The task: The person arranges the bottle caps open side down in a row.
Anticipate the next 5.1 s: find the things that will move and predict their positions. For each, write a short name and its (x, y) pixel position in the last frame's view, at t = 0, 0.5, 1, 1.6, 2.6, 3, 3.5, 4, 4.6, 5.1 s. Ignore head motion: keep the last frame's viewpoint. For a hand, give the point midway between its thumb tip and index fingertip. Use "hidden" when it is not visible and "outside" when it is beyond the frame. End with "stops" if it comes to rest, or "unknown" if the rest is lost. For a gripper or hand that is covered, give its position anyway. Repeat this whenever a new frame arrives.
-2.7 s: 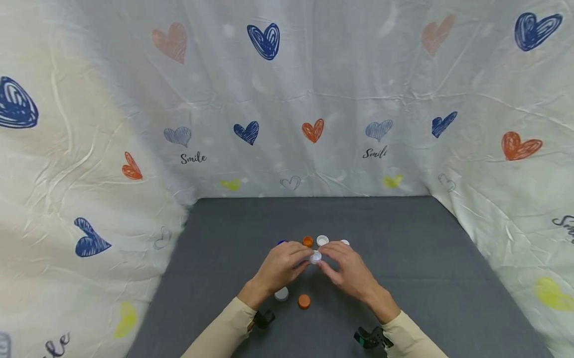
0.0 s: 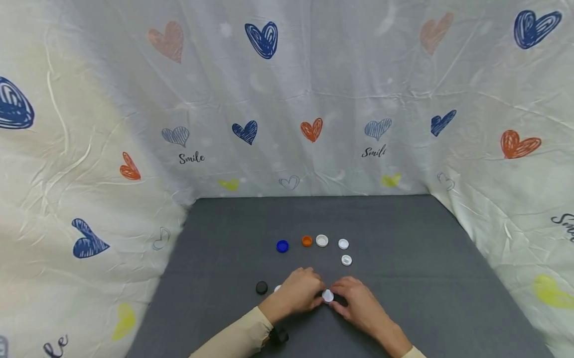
white bottle cap with printed logo: (346, 260) (346, 260) (346, 260) (346, 260) (346, 260) (346, 260) (345, 260) (344, 254) (339, 251) (328, 254)
left hand: (322, 298) (321, 297) (326, 270) (338, 257) (338, 262) (339, 261) (338, 261) (337, 255) (332, 251) (322, 256)
right hand: (327, 298) (328, 298) (341, 273) (346, 258) (349, 261) (347, 262) (346, 261) (344, 255) (339, 253) (328, 257)

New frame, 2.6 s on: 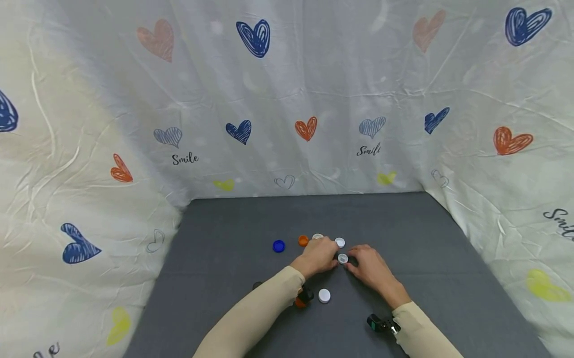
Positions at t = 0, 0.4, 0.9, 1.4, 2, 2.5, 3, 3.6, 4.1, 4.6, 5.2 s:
white bottle cap with printed logo: (343, 259) (342, 259) (342, 259) (340, 253) (335, 250) (323, 253) (316, 259) (315, 257) (317, 256) (313, 255) (314, 260)
left hand: (334, 261) (335, 260) (334, 260) (333, 254) (328, 250) (318, 255) (310, 261) stops
right hand: (345, 260) (343, 261) (342, 260) (340, 254) (335, 252) (324, 256) (317, 261) (316, 260) (318, 258) (319, 258) (315, 263)

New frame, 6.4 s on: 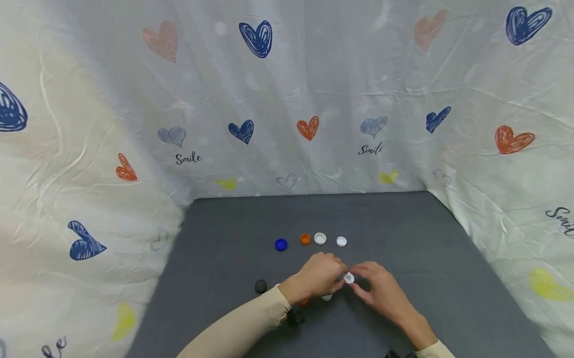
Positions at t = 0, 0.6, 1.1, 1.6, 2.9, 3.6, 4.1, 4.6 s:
white bottle cap with printed logo: (349, 277) (349, 291) stops
left hand: (343, 279) (342, 290) (342, 291) (324, 266) (274, 241) (271, 246) stops
right hand: (348, 279) (348, 292) (347, 291) (340, 267) (289, 244) (284, 245) stops

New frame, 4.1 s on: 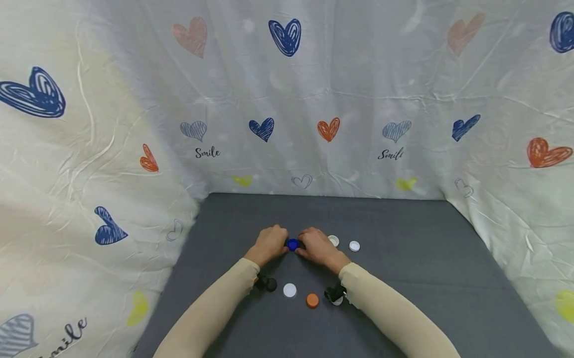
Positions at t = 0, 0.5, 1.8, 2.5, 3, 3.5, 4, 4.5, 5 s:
blue bottle cap: (292, 244) (293, 242) (304, 252) (308, 253) (305, 253) (306, 256) (308, 258) (305, 257) (282, 251)
left hand: (284, 247) (286, 245) (297, 255) (299, 255) (298, 254) (299, 259) (299, 260) (300, 259) (279, 253)
right hand: (295, 247) (295, 245) (305, 254) (307, 255) (309, 255) (308, 259) (309, 261) (306, 260) (283, 253)

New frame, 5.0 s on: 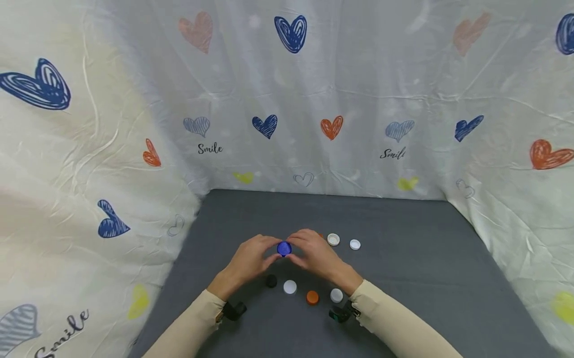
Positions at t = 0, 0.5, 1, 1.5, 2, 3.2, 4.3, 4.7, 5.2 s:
blue bottle cap: (283, 249) (270, 256) (268, 260) (270, 260) (270, 260) hidden hidden hidden hidden
left hand: (280, 250) (266, 258) (264, 263) (266, 251) (292, 232) (312, 240) (315, 237) (316, 237) (315, 246)
right hand: (285, 251) (270, 259) (268, 263) (279, 252) (309, 230) (321, 241) (320, 237) (318, 237) (317, 246)

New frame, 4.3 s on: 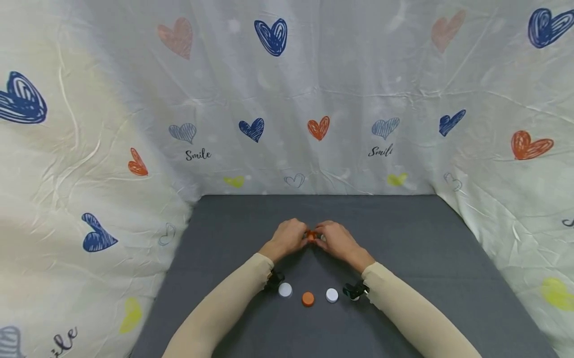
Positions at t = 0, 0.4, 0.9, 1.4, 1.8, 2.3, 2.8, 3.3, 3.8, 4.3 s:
orange bottle cap: (311, 237) (310, 237) (308, 244) (303, 260) (305, 257) (307, 253) (303, 251) (303, 255) (304, 254) (286, 249)
left hand: (307, 238) (308, 238) (306, 247) (301, 261) (299, 258) (302, 256) (299, 252) (299, 255) (299, 256) (285, 252)
right hand: (312, 238) (310, 238) (309, 246) (303, 261) (304, 257) (305, 255) (309, 253) (303, 257) (304, 256) (286, 252)

